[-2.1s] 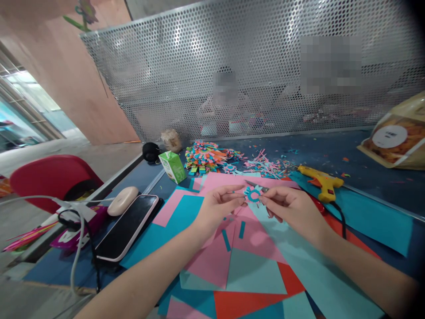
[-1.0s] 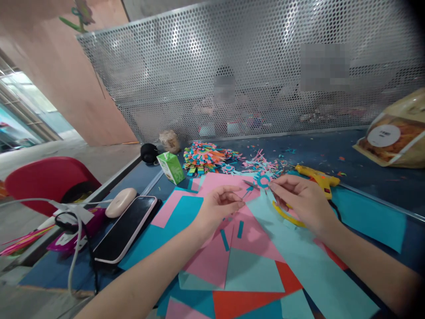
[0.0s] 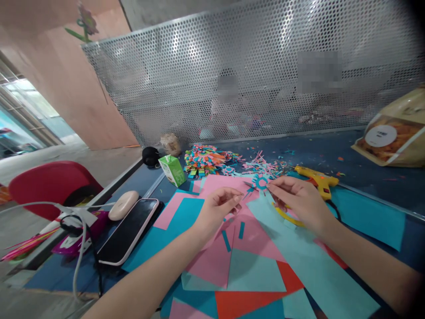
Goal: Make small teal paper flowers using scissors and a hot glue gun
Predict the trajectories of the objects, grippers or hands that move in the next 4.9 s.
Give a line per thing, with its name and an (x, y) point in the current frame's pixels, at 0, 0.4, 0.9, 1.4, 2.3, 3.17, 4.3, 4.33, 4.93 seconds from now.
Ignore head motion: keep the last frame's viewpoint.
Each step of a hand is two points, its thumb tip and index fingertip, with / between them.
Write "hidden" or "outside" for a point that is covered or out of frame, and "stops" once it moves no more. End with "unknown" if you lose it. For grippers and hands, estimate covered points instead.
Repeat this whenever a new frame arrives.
teal and pink paper flower: (261, 183) (261, 183) (255, 191) (251, 192) (251, 191) (256, 187) (243, 208) stops
small teal paper strip: (242, 230) (242, 230) (242, 230) (242, 230) (242, 230) (242, 230) (241, 190) (240, 191) (246, 207)
left hand: (242, 197)/(242, 197) (243, 198)/(244, 198) (253, 205)/(247, 196) (257, 213)/(245, 196) (246, 201)/(245, 197) (237, 230)/(254, 212) (236, 192)/(236, 190) (236, 192)/(236, 190) (243, 204)/(240, 203)
right hand: (267, 185)/(268, 191) (267, 185)/(268, 190) (260, 195)/(261, 200) (257, 195)/(258, 198) (258, 195)/(258, 198) (266, 191)/(264, 192) (308, 166)/(320, 180) (307, 168)/(320, 181) (299, 176)/(312, 182)

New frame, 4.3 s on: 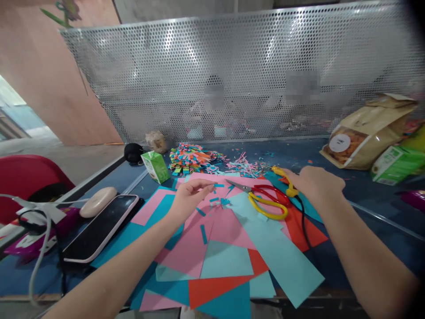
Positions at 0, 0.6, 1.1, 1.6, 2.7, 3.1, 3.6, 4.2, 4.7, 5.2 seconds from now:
yellow hot glue gun: (287, 176) (285, 175) (279, 150) (247, 163) (245, 164) (246, 163) (246, 163) (248, 162) (287, 161) (282, 176)
small teal paper strip: (218, 186) (221, 199) (217, 184) (210, 181) (210, 181) (210, 181) (211, 182) (215, 184) stops
left hand: (215, 187)/(216, 186) (219, 197)/(218, 197) (214, 186)/(213, 186) (209, 183)/(209, 184) (209, 183)/(208, 184) (209, 183)/(207, 184) (209, 183)/(208, 185) (212, 185)/(211, 186) stops
right hand: (280, 168)/(290, 180) (275, 176)/(286, 182) (276, 164)/(286, 158) (256, 179)/(260, 163) (255, 179)/(258, 167) (256, 179)/(259, 166) (256, 179)/(259, 167) (257, 177)/(261, 167) (281, 171)/(297, 166) (278, 179)/(285, 185)

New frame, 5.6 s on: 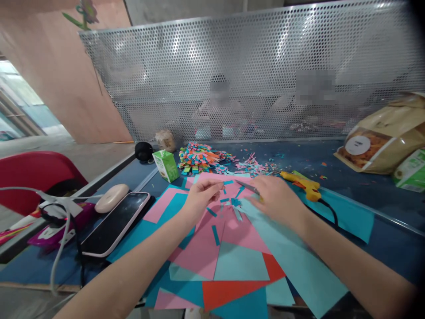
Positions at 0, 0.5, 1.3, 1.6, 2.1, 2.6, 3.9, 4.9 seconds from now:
teal and pink paper flower: (232, 203) (235, 205) (242, 192) (247, 183) (250, 180) (245, 185) stops
small teal paper strip: (228, 183) (225, 179) (222, 176) (224, 178) (231, 185) (236, 190) (238, 194) (237, 195)
left hand: (224, 185)/(223, 186) (221, 181)/(222, 182) (217, 179)/(217, 179) (219, 181)/(219, 181) (229, 187)/(227, 187) (235, 192)/(232, 192) (241, 196)/(239, 199) (240, 198)/(239, 199)
right hand: (251, 195)/(255, 188) (239, 213)/(236, 203) (244, 193)/(244, 198) (249, 186)/(250, 189) (253, 186)/(257, 184) (249, 191)/(255, 193) (246, 195)/(250, 195) (246, 195)/(249, 194)

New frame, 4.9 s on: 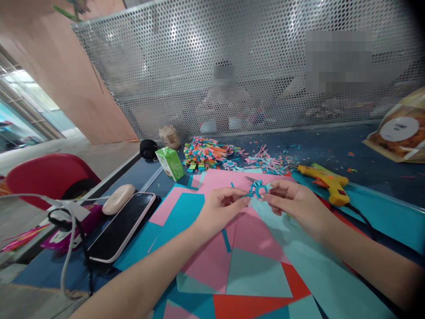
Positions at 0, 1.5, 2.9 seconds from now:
teal and pink paper flower: (258, 189) (260, 186) (234, 188)
small teal paper strip: (250, 195) (248, 195) (245, 177)
left hand: (254, 199)/(252, 199) (243, 189)/(248, 207) (238, 196)/(237, 193)
right hand: (260, 196)/(263, 193) (261, 192)/(266, 193) (301, 181)/(244, 204)

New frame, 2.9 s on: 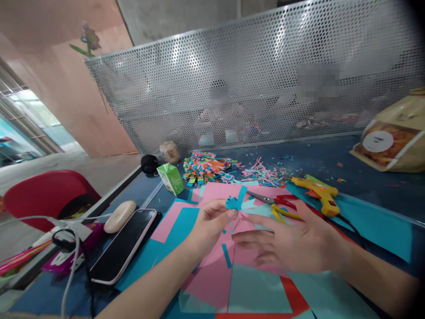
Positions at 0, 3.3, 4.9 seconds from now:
small teal paper strip: (242, 194) (251, 200) (245, 195)
left hand: (236, 213)/(235, 209) (237, 208)/(235, 207) (236, 202)/(234, 214)

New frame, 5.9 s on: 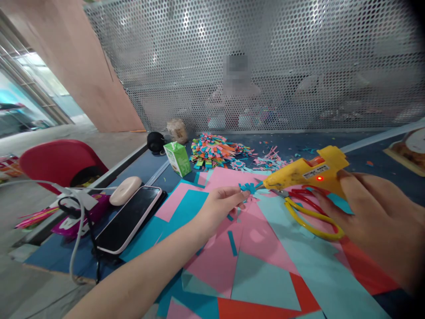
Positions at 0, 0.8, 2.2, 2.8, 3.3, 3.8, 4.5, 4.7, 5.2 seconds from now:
teal and pink paper flower: (248, 190) (248, 188) (250, 189) (251, 189) (259, 199) (262, 204) stops
yellow hot glue gun: (312, 172) (311, 171) hidden (327, 176) (343, 188) stops
small teal paper strip: (258, 185) (259, 185) (260, 186) (263, 187) (275, 197) (277, 203) hidden hidden hidden
left hand: (251, 192)/(246, 203) (250, 191)/(245, 204) (252, 192)/(246, 203) (252, 192)/(247, 202) (264, 202)/(256, 212) (268, 207)/(258, 215) stops

